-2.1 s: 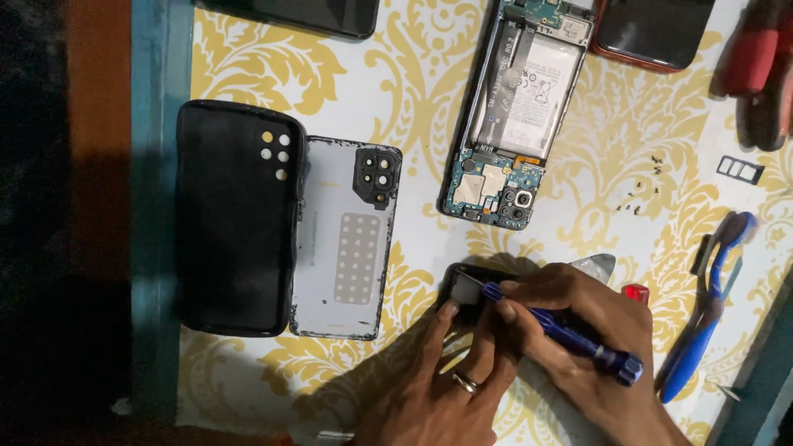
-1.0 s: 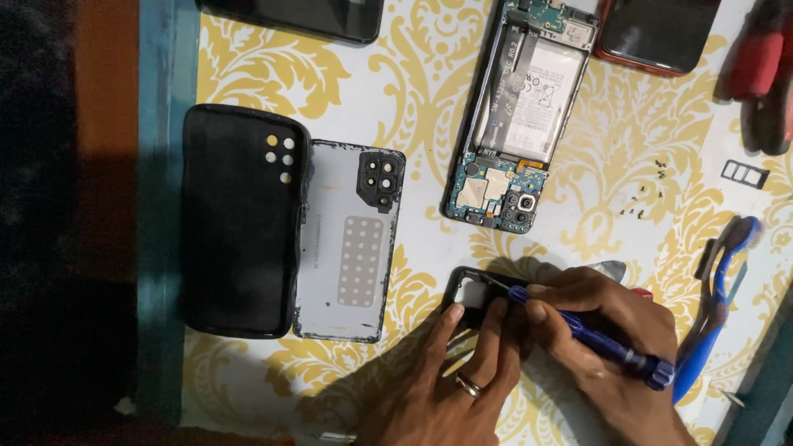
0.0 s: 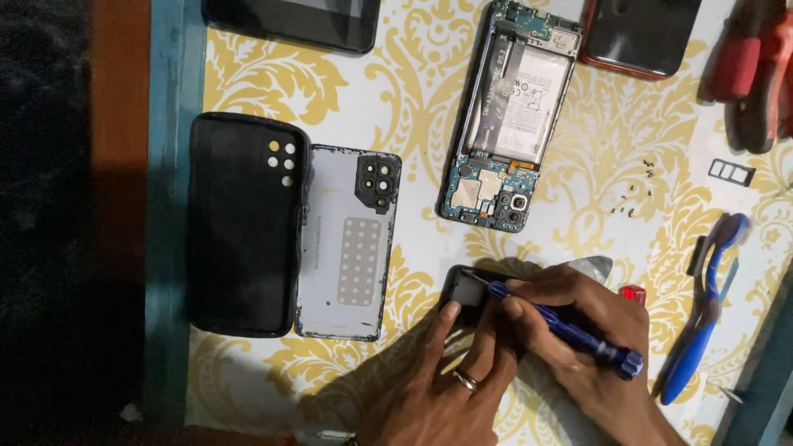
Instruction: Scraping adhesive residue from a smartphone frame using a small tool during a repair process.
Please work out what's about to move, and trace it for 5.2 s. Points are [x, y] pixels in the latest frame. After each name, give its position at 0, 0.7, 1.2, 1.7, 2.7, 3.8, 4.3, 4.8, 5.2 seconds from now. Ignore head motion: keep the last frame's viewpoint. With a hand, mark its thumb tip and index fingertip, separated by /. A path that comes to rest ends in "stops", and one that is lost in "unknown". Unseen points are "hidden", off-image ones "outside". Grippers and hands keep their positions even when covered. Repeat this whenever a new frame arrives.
blue precision screwdriver: [560, 327] [562, 327] [576, 327] [570, 315] [572, 314] [580, 321] [663, 321] [649, 311] [610, 328]
left hand: [490, 399]/[513, 329] [490, 390]/[514, 327] [492, 385]/[510, 330] [490, 387]/[516, 323] [494, 382]/[515, 324] [503, 396]/[520, 322] [506, 385]/[526, 324] [529, 347]/[530, 315] [535, 345]/[528, 314]
right hand: [512, 309]/[517, 299] [517, 303]/[519, 301] [527, 299]/[537, 302] [519, 293]/[531, 301] [525, 289]/[536, 306] [534, 292]/[537, 305] [636, 312]/[626, 288] [657, 344]/[667, 323] [597, 335]/[589, 312]

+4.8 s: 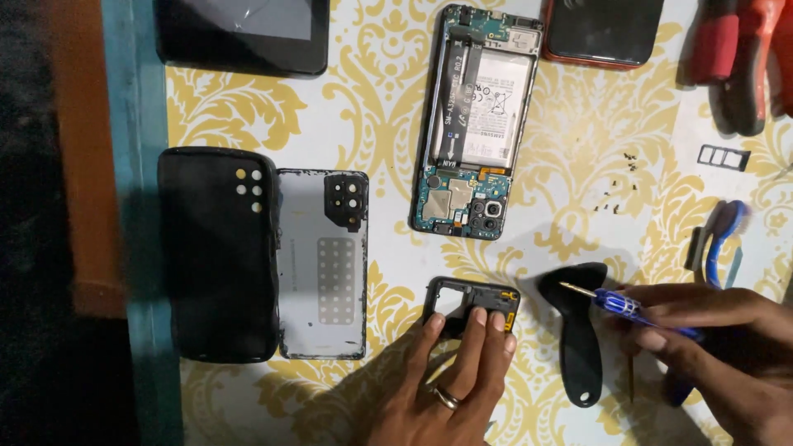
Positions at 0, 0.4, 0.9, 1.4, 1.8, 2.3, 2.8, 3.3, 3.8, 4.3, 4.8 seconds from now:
blue precision screwdriver: [638, 315] [590, 338] [557, 312] [544, 313] [545, 313] [524, 310] [532, 313] [497, 304] [522, 312] [524, 320] [528, 323]
left hand: [511, 361]/[509, 328] [518, 358]/[506, 327] [518, 362]/[510, 329] [519, 357]/[506, 327] [513, 369]/[505, 329] [486, 401]/[501, 335] [475, 412]/[501, 341] [486, 421]/[491, 350] [485, 430]/[499, 345] [483, 410]/[503, 332] [509, 408]/[506, 331]
right hand: [649, 350]/[657, 327] [578, 346]/[568, 322] [570, 339]/[551, 314] [564, 355]/[543, 328] [567, 363]/[542, 323] [556, 363]/[535, 335] [550, 360]/[531, 325] [528, 355]/[503, 316] [546, 359]/[524, 319] [548, 361]/[536, 331] [546, 360]/[535, 331]

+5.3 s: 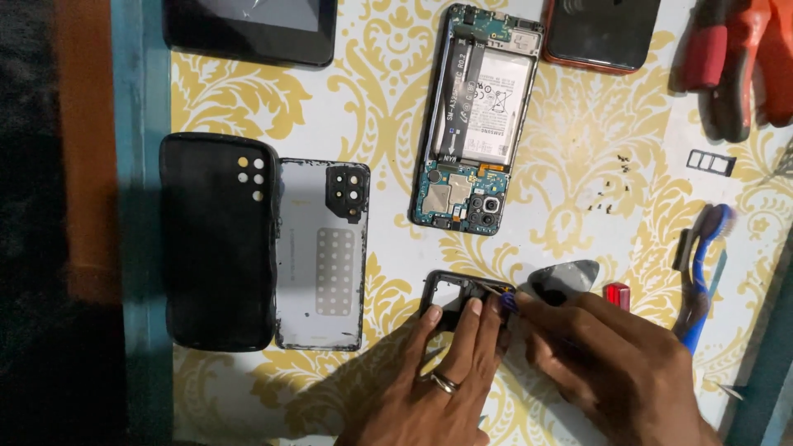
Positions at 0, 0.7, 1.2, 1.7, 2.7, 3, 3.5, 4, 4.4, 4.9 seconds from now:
blue precision screwdriver: [511, 301] [501, 301] [483, 297] [469, 302] [465, 318] [464, 319] [460, 324] [451, 349] [451, 353] [456, 354]
left hand: [491, 407]/[500, 323] [480, 396]/[491, 326] [480, 396]/[488, 330] [487, 388]/[487, 343] [480, 387]/[483, 333] [502, 423]/[505, 387] [475, 406]/[483, 366] [486, 396]/[483, 366] [478, 394]/[471, 366] [493, 427]/[491, 394]
right hand: [534, 348]/[526, 319] [524, 341]/[514, 307] [508, 346]/[495, 304] [495, 340]/[481, 303] [491, 361]/[474, 319] [493, 358]/[473, 317] [490, 366]/[466, 330] [480, 389]/[458, 350] [479, 393]/[457, 353] [475, 388]/[459, 359]

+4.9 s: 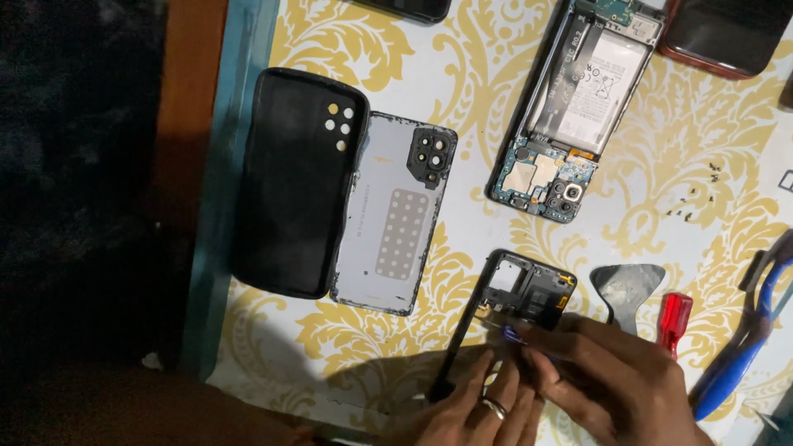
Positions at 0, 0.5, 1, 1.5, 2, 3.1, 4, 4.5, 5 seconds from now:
blue precision screwdriver: [513, 334] [539, 352] [515, 337] [508, 343] [507, 336] [514, 337] [502, 355] [510, 342] [495, 358]
black smartphone midframe: [520, 306] [513, 336] [508, 331] [502, 328] [502, 331] [500, 322] stops
left hand: [538, 412]/[539, 380] [479, 287]/[514, 300] [472, 276]/[530, 275] [460, 261]/[504, 277] [473, 252]/[497, 279] [456, 248]/[501, 270] [463, 263]/[510, 268] [458, 261]/[507, 268] [459, 259]/[509, 266]
right hand: [529, 370]/[516, 340] [534, 370]/[528, 342] [536, 374]/[514, 328] [521, 363]/[504, 329] [526, 360]/[509, 321] [520, 354]/[511, 317] [517, 367]/[496, 333] [518, 368]/[502, 330] [512, 383]/[487, 346]

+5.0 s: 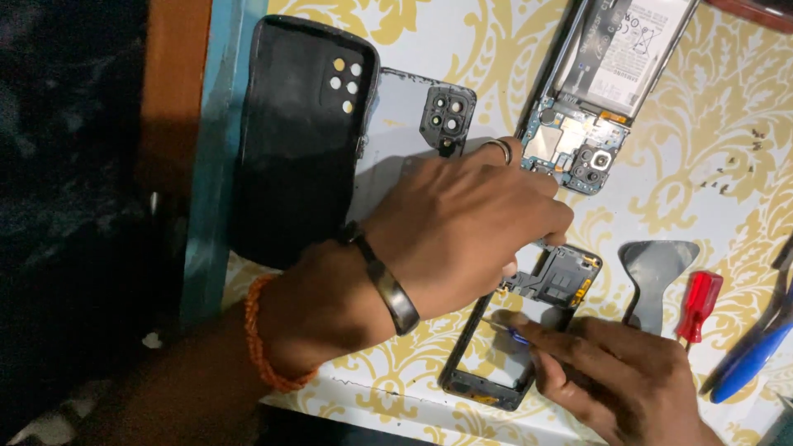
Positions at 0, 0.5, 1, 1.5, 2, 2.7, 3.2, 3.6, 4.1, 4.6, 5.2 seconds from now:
blue precision screwdriver: [522, 338] [505, 362] [498, 369] [486, 384] [479, 391] [484, 393] [487, 393] [487, 393] [508, 357] [528, 345] [524, 346]
left hand: [485, 232]/[542, 241] [485, 225]/[535, 242] [488, 223]/[534, 241] [488, 233]/[534, 241] [485, 233]/[532, 242] [493, 227]/[537, 241] [490, 227]/[534, 241] [492, 238]/[533, 240] [493, 238]/[535, 238] [491, 236]/[536, 238] [503, 252]/[542, 239]
right hand: [539, 364]/[514, 325] [524, 389]/[495, 348] [516, 396]/[488, 357] [504, 399]/[481, 368] [501, 399]/[477, 379] [505, 400]/[483, 379] [506, 401]/[485, 377] [507, 400]/[485, 379] [525, 373]/[508, 340] [537, 374]/[520, 333] [540, 373]/[521, 322]

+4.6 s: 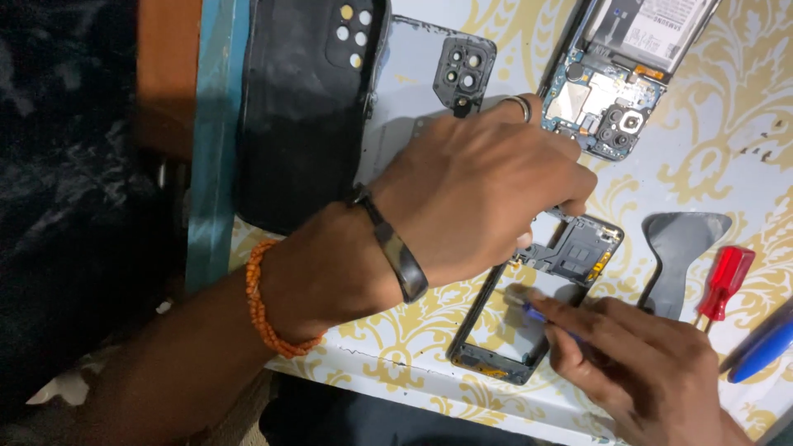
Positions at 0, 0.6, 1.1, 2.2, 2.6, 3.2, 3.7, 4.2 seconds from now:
blue precision screwdriver: [543, 320] [538, 320] [553, 306] [560, 307] [565, 311] [587, 290] stops
left hand: [507, 206]/[556, 207] [519, 223]/[562, 208] [517, 223]/[564, 209] [524, 228]/[571, 211] [522, 228]/[571, 211] [526, 224]/[575, 212] [531, 225]/[568, 224] [531, 228]/[568, 224]
right hand: [551, 348]/[535, 307] [555, 348]/[535, 296] [564, 343]/[548, 296] [570, 330]/[549, 283] [572, 332]/[552, 285] [584, 310]/[570, 259] [582, 312]/[566, 264] [587, 311]/[574, 263]

